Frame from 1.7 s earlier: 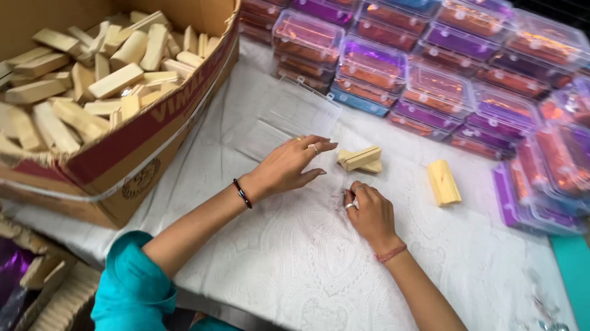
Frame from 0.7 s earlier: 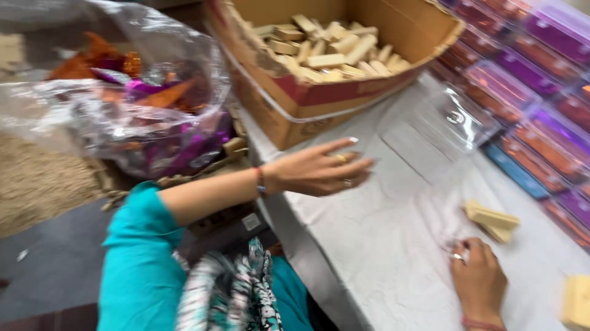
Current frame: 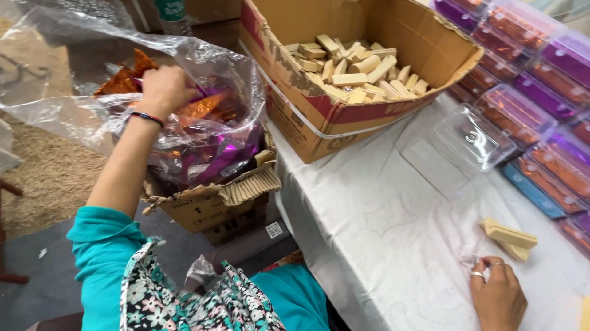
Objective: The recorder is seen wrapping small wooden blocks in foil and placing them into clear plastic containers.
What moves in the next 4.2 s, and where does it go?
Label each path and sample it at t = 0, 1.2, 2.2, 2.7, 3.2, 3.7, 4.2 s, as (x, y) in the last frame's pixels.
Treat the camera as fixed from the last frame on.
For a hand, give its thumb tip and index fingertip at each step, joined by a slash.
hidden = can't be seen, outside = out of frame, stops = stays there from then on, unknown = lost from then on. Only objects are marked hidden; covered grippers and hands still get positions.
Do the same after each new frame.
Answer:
purple foil sheet: (189, 93) (355, 170) (390, 269) (393, 265) (394, 275) (401, 281) (407, 284)
orange foil sheet: hidden (297, 146) (345, 209) (140, 48) (118, 102) hidden hidden
small white cloth: (468, 262) (433, 276) (453, 275) (452, 270) (453, 276) (456, 288) (456, 308)
left hand: (198, 97)/(189, 88) (359, 240)/(375, 237) (315, 191)/(327, 186) (114, 60)/(116, 55) (172, 104)/(152, 98) (358, 300)/(396, 294) (402, 307)/(438, 286)
right hand: (480, 263)/(487, 266) (446, 259)/(426, 244) (446, 268)/(444, 258) (445, 269)/(448, 257) (447, 274)/(451, 260) (448, 281)/(447, 271) (448, 278)/(446, 278)

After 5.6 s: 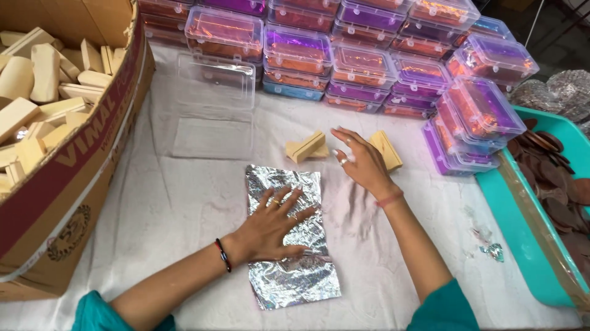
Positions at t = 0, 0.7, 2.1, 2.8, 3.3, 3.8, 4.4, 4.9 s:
purple foil sheet: (290, 236) (291, 242) (291, 242) (295, 242) (295, 239) (291, 247) stops
pale wooden block stack: (307, 148) (307, 150) (284, 184) (289, 197) (291, 199) (292, 200) (292, 204) (295, 205)
small white cloth: (348, 158) (334, 152) (310, 202) (329, 184) (330, 193) (322, 209) (322, 214) (327, 212)
left hand: (307, 249)/(313, 209) (308, 247)/(312, 207) (276, 198)/(278, 170) (278, 209)/(282, 188) (278, 211)/(282, 192) (279, 210)/(288, 177) (278, 216)/(288, 185) (282, 210)/(283, 196)
right hand: (336, 154)/(332, 130) (318, 161)/(318, 145) (299, 199)/(298, 178) (314, 181)/(313, 170) (311, 185)/(314, 182) (303, 215)/(305, 192) (303, 220)/(306, 199) (307, 215)/(307, 194)

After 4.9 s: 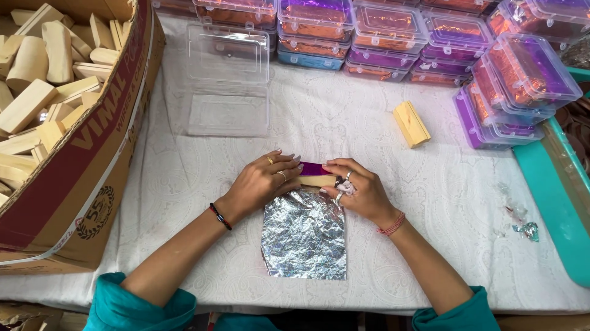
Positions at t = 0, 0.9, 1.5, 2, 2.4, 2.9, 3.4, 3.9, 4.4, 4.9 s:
purple foil sheet: (306, 223) (299, 212) (297, 212) (298, 211) (306, 191) (299, 177) (325, 176) (321, 158) (324, 154) (318, 156)
left hand: (298, 186)/(298, 171) (291, 182)/(299, 171) (253, 206)/(269, 183) (282, 204)/(302, 168) (287, 177)/(299, 166) (286, 156)/(289, 151) (299, 168)/(302, 162) (297, 164)/(293, 161) (308, 173)/(304, 166) (299, 171)/(302, 163)
right hand: (324, 190)/(324, 169) (325, 186)/(324, 174) (322, 185)/(324, 176) (325, 183)/(326, 174) (325, 183)/(327, 175) (324, 185)/(328, 177) (337, 168)/(339, 165) (330, 167)/(332, 167) (336, 171)/(336, 176) (335, 170)/(334, 177)

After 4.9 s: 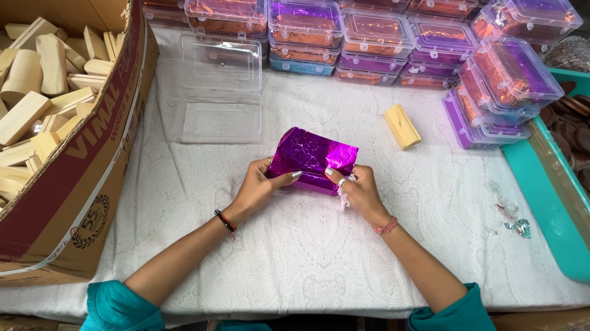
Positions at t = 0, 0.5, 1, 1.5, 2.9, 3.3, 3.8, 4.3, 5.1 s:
purple foil sheet: (313, 161) (312, 164) (311, 167) (310, 171) (307, 177) (307, 166) (306, 170) (307, 188) (249, 118)
clear hinged plastic container: (220, 90) (220, 90) (220, 90) (220, 90) (220, 90) (220, 90) (220, 90) (220, 90) (252, 100)
small white cloth: (346, 193) (346, 194) (347, 198) (346, 198) (345, 201) (355, 193) (363, 190) (347, 193) (281, 168)
left hand: (295, 176)/(297, 168) (296, 173)/(296, 174) (298, 178)/(295, 163) (296, 183)/(299, 170) (291, 173)/(298, 169) (281, 159)/(288, 160) (286, 165)/(289, 162) (289, 179)/(295, 174) (211, 124)/(207, 108)
right hand: (329, 173)/(329, 181) (328, 176)/(326, 178) (329, 178)/(327, 178) (327, 177)/(326, 179) (331, 180)/(323, 174) (357, 157)/(343, 160) (361, 151)/(358, 148) (321, 199)/(316, 179) (264, 130)/(263, 113)

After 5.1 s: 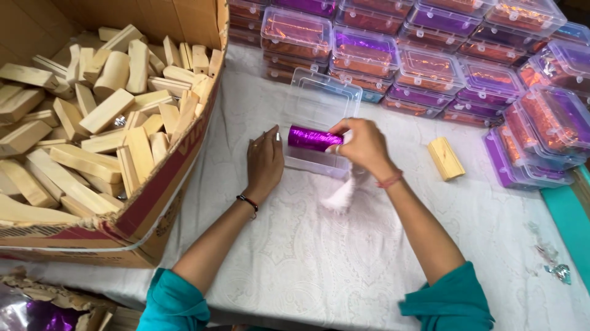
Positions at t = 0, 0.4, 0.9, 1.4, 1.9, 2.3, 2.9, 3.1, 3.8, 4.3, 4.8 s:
purple foil sheet: (315, 140) (304, 156) (310, 158) (311, 156) (318, 164) (322, 168) (328, 170) stops
orange and silver foil sheet: hidden hidden hidden hidden hidden hidden outside outside outside hidden (383, 232)
clear hinged plastic container: (320, 124) (314, 120) (319, 126) (333, 132) (344, 139) (342, 143) (340, 139) stops
small white cloth: (340, 191) (332, 186) (366, 204) (374, 219) (378, 221) (372, 226) hidden hidden hidden hidden (434, 236)
left hand: (280, 141)/(276, 126) (279, 142)/(273, 128) (282, 142)/(270, 126) (353, 196)/(343, 168) (336, 176)/(337, 158) (340, 181)/(341, 162) (278, 235)/(256, 222) outside outside unknown
right hand: (330, 153)/(330, 137) (313, 161)/(312, 151) (374, 178)/(371, 174) (379, 223)/(381, 216) (381, 210)/(380, 197) (357, 199)/(357, 178) (368, 208)/(367, 199) (370, 207)/(370, 197) (371, 208)/(368, 196) (367, 211)/(364, 199) (439, 201)/(444, 192)

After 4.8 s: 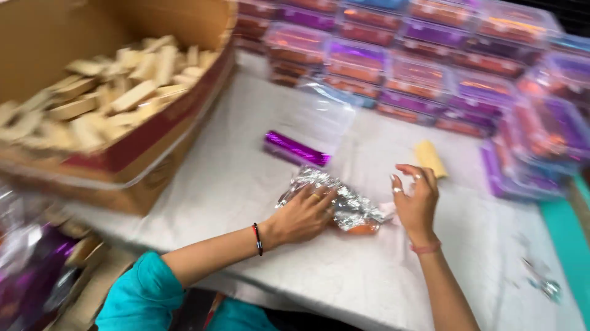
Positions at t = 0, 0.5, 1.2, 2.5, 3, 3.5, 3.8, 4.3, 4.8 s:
orange and silver foil sheet: (334, 200) (323, 204) (338, 212) (325, 202) stops
yellowish wooden block stack: (430, 159) (430, 159) (423, 159) (409, 165) (409, 170) (377, 170) (337, 186) (336, 188) (336, 193)
small white cloth: (387, 211) hidden hidden (420, 191) (416, 207) (391, 199) (363, 201) (378, 205) (368, 211)
left hand: (324, 221)/(329, 205) (344, 255)/(337, 219) (345, 231)/(358, 193) (343, 216)/(340, 177) (321, 218)/(327, 189) (320, 218)/(324, 185) (319, 198)/(321, 163) (321, 192)/(329, 173) (318, 194)/(327, 176)
right hand: (393, 178)/(397, 169) (354, 214)/(353, 194) (421, 176)/(435, 159) (410, 177)/(412, 171) (407, 180)/(420, 167) (376, 186)/(387, 165) (340, 199)/(343, 173) (357, 177)/(358, 170) (345, 207)/(351, 183)

